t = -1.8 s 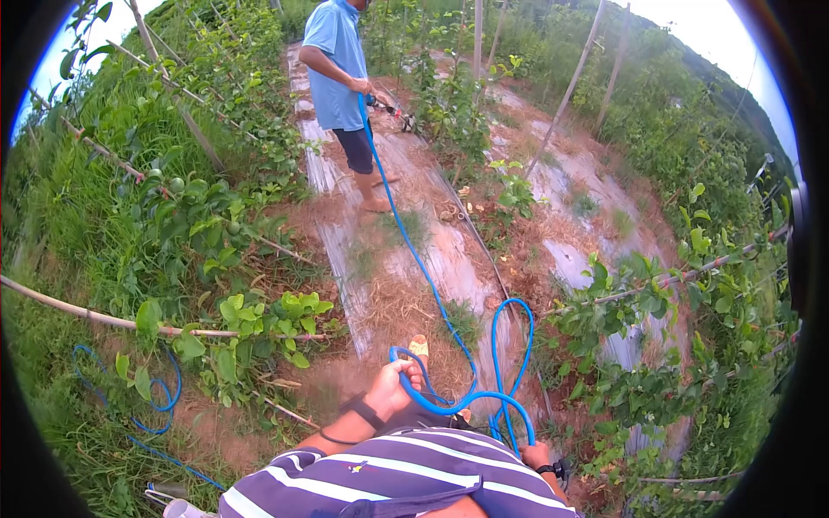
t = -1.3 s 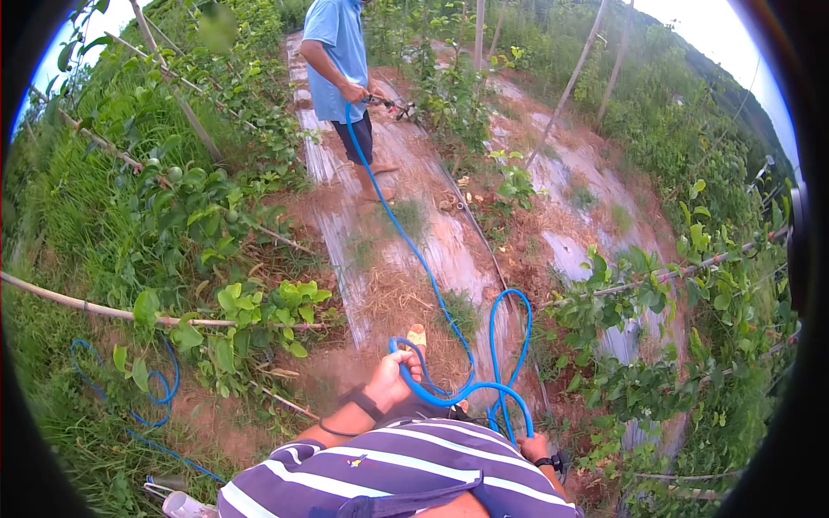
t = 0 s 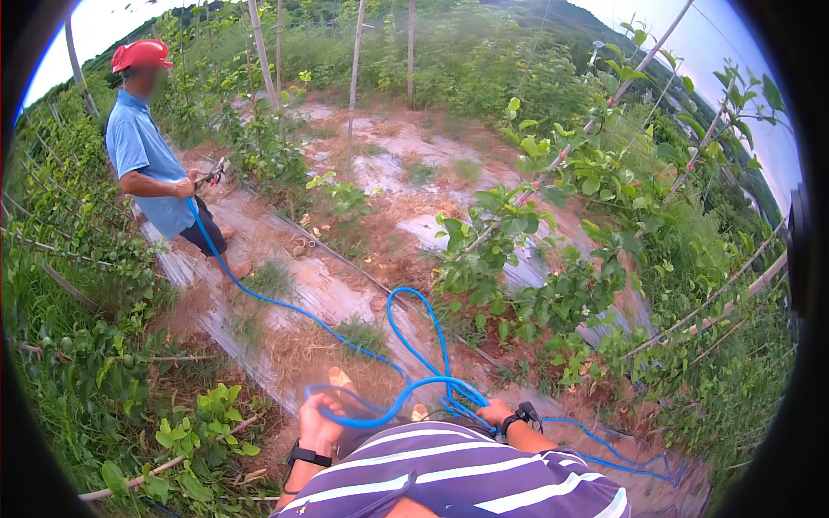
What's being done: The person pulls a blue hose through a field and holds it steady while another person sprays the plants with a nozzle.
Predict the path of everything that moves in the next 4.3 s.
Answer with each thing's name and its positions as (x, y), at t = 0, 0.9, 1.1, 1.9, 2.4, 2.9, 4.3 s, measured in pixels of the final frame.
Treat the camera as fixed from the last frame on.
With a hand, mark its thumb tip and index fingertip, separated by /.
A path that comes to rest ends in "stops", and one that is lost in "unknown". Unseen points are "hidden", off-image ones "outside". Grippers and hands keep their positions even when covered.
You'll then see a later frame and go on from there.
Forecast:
blue hose: (408, 390) (414, 386) (396, 373) (325, 307) (319, 308) (335, 350) (351, 330)
left hand: (321, 394)/(322, 399) (324, 359)/(324, 365) (305, 341)/(304, 346) (245, 263)/(244, 266) (242, 265)/(241, 270) (251, 306)/(250, 309) (260, 279)/(260, 283)
right hand: (477, 412)/(485, 416) (487, 422)/(493, 426) (476, 415)/(482, 418) (418, 373)/(426, 377) (407, 374)/(414, 378) (435, 407)/(440, 409) (434, 396)/(440, 401)

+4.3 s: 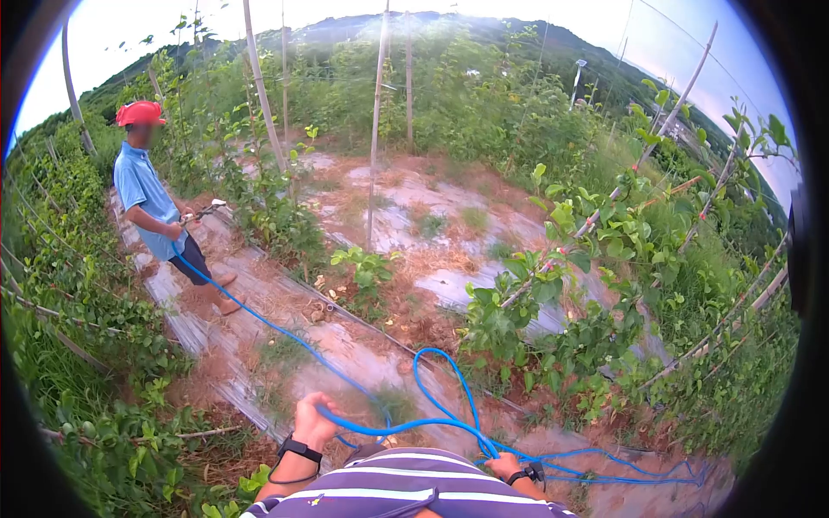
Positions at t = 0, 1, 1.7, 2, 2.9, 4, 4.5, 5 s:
blue hose: (412, 423) (433, 447) (440, 453) (441, 455) (379, 410) (260, 316) (186, 220) (180, 253)
left hand: (319, 392)/(320, 397) (344, 424)/(345, 431) (349, 431)/(351, 438) (349, 437)/(352, 444) (289, 360)/(290, 364) (191, 265)/(193, 266) (142, 216)/(143, 216) (137, 242)/(137, 243)
right hand: (486, 463)/(491, 467) (505, 475)/(509, 477) (509, 479)/(514, 481) (507, 480)/(512, 482) (498, 447)/(502, 449) (360, 360)/(368, 363) (238, 253)/(241, 257) (236, 275)/(240, 278)

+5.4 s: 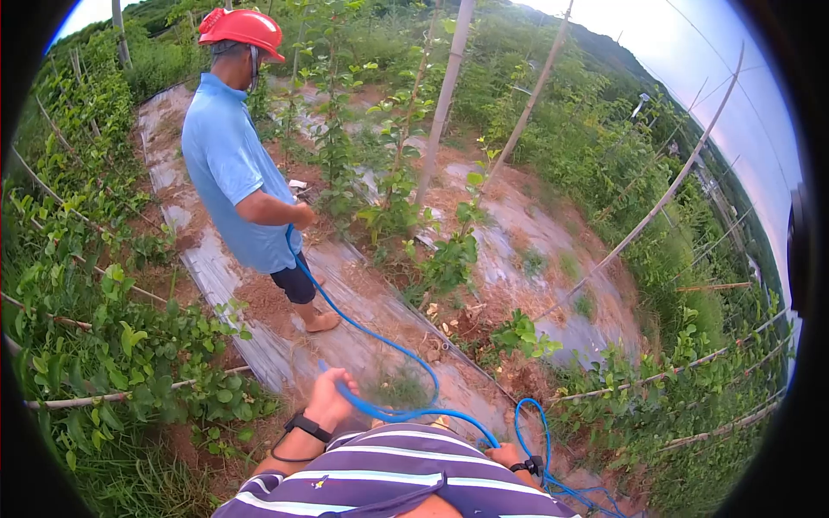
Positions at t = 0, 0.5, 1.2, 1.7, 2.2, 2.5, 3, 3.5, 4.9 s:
left hand: (342, 368)/(342, 373) (368, 360)/(368, 366) (370, 361)/(370, 365) (354, 363)/(354, 369) (351, 368)/(351, 376) (352, 371)/(353, 379) (358, 367)/(357, 373) (362, 365)/(362, 371) (349, 367)/(351, 374)
right hand: (487, 451)/(492, 453) (470, 465)/(474, 469) (472, 473)/(474, 478) (468, 465)/(471, 469) (465, 467)/(469, 469) (466, 468)/(470, 471) (463, 465)/(467, 468) stops

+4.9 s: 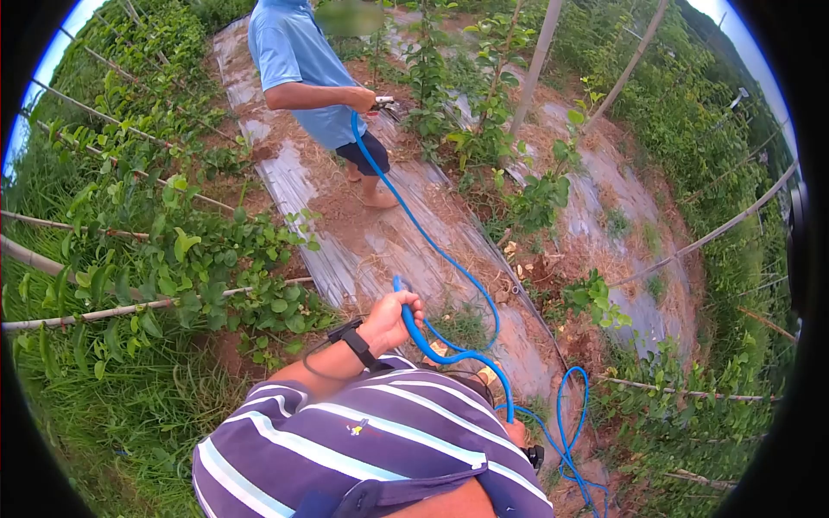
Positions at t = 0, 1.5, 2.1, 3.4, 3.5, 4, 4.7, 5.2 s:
blue hose: (456, 357) (457, 357) (456, 359) (457, 363) (456, 363) (457, 362) (466, 354) (463, 304)
left hand: (414, 294)/(414, 302) (410, 286)/(409, 291) (410, 288)/(410, 295) (419, 296)/(419, 303) (417, 297)/(418, 302) (413, 295)/(413, 300) (419, 283)/(418, 290) (378, 225)/(378, 232)
right hand: (501, 421)/(503, 425) (495, 424)/(495, 426) (496, 424)/(497, 427) (491, 430)/(493, 435) (491, 430)/(493, 434) (494, 427)/(496, 431) (497, 421)/(500, 426) (523, 389)/(523, 391)

